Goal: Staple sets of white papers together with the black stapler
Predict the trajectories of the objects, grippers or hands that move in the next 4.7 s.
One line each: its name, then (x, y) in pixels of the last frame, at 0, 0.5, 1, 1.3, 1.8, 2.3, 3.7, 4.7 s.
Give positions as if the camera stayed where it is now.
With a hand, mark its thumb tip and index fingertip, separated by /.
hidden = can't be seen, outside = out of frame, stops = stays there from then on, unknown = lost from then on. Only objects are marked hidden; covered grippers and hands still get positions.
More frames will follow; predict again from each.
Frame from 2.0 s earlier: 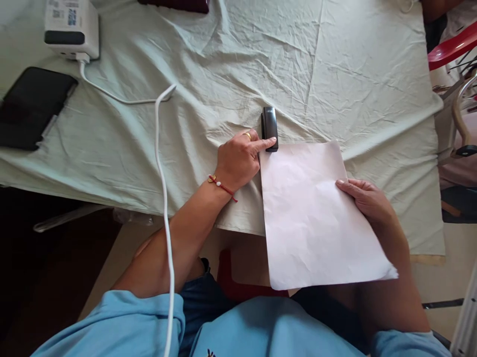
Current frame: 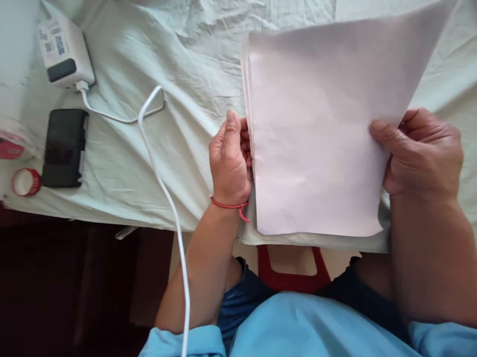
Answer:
stack of white papers: (324, 127) (326, 130) (328, 134) (333, 144) (340, 148) (342, 145) (334, 148) (335, 153)
left hand: (228, 108)/(256, 132) (259, 120)/(273, 126) (271, 124)/(267, 136) (264, 125)/(258, 138) (264, 130)/(245, 125) (269, 128)/(264, 139) (276, 130)/(266, 127) (270, 124)/(270, 122)
right hand: (369, 126)/(381, 123) (367, 127)/(382, 120) (365, 124)/(379, 120) (367, 132)/(378, 119) (382, 128)/(388, 121) (386, 126)/(393, 122) (392, 124)/(405, 119) (391, 124)/(403, 124)

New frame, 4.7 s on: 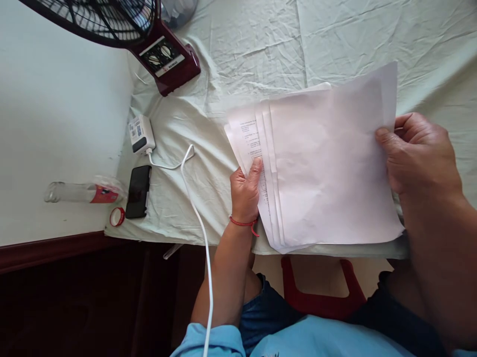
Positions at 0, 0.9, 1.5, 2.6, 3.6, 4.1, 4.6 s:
stack of white papers: (322, 167) (321, 163) (317, 164) (318, 167) (275, 111) (309, 99) (327, 135)
left hand: (262, 156)/(265, 152) (261, 154)/(269, 164) (259, 155)/(269, 157) (274, 163)/(273, 161) (238, 147)/(243, 141) (242, 158)/(227, 148) (258, 174)/(241, 153)
right hand: (371, 133)/(379, 132) (368, 126)/(378, 127) (363, 129)/(370, 129) (362, 133)/(369, 130) (318, 166)/(325, 139) unknown

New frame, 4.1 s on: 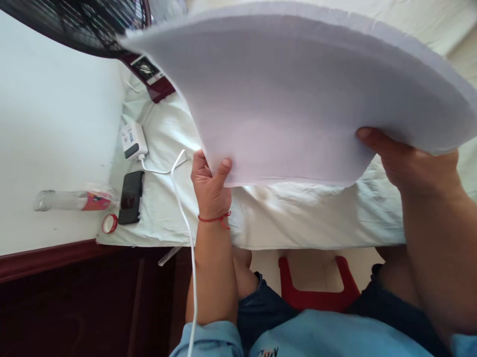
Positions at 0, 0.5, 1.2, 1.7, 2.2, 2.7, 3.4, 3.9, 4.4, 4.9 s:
stack of white papers: (291, 104) (309, 136) (309, 143) (310, 220) (319, 238) (341, 242) (342, 224) (343, 204) (343, 192) (301, 166)
black stapler: hidden hidden hidden (265, 146) (265, 146) (265, 146) (264, 144) (264, 146) (262, 134) hidden
left hand: (232, 159)/(217, 151) (248, 174)/(232, 155) (256, 180)/(243, 170) (260, 209)/(263, 213) (282, 213)/(273, 224) (267, 172)/(257, 162) (253, 164)/(269, 148) (258, 167)/(270, 149) (232, 151)/(255, 169) (262, 159)/(261, 164)

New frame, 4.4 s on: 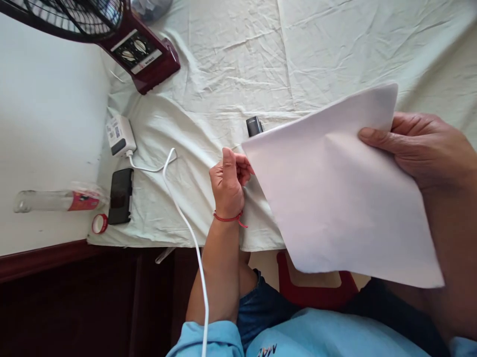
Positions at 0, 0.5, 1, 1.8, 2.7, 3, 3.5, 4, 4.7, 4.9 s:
stack of white papers: (343, 190) (298, 162) (305, 157) (298, 157) (300, 158) (302, 158) (302, 158) (305, 158) (301, 166) (302, 166)
left hand: (221, 146)/(249, 166) (255, 155)/(255, 160) (246, 148)/(247, 156) (233, 143)/(240, 151) (234, 146)/(240, 146) (248, 151)/(246, 147) (251, 152)/(247, 148) (254, 155)/(247, 151) (254, 157)/(244, 143) (253, 156)/(247, 145)
right hand: (358, 131)/(352, 129) (334, 124)/(336, 124) (330, 134)/(334, 125) (336, 131)/(336, 120) (342, 130)/(346, 123) (347, 126)/(352, 119) (348, 123)/(356, 119) (364, 116)/(367, 111) (356, 122)/(359, 122) (354, 124)/(356, 125)

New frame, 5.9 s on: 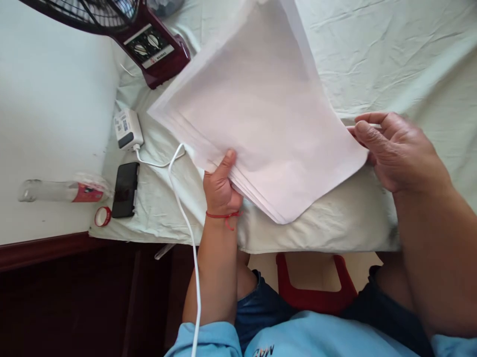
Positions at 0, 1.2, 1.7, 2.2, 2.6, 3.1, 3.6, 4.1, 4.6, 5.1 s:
stack of white papers: (261, 114) (321, 79) (321, 105) (312, 115) (322, 122) (336, 136) (315, 113) (306, 181) (330, 229) (342, 227)
left hand: (237, 151)/(226, 144) (188, 145)/(212, 139) (229, 163)/(217, 145) (245, 186)/(236, 159) (240, 179)/(236, 161) (248, 177)/(244, 169) (259, 173)/(250, 156) (255, 198)/(257, 190) (278, 224)/(277, 228) (270, 173)/(264, 163)
right hand: (349, 125)/(354, 123) (384, 138)/(410, 112) (394, 131)/(412, 94) (358, 158)/(378, 145) (358, 148)/(384, 133) (350, 156)/(379, 141) (339, 158)/(357, 140) (382, 127)/(380, 112) (334, 208)/(342, 210) (335, 175)/(332, 176)

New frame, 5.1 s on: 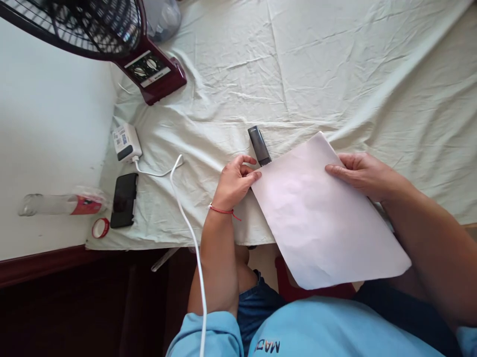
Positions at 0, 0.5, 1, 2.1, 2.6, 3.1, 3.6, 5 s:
stack of white papers: (326, 216) (340, 221) (338, 216) (312, 170) (291, 165) (294, 165) (294, 162) (293, 159)
left hand: (262, 174)/(256, 166) (256, 166)/(252, 154) (246, 173)/(265, 155) unknown
right hand: (317, 172)/(315, 174) (326, 166)/(327, 171) (326, 163)/(329, 166) (333, 129)/(335, 121) (320, 131)/(320, 127) (318, 138)/(324, 130) (321, 136)/(326, 128) (325, 128)/(335, 127)

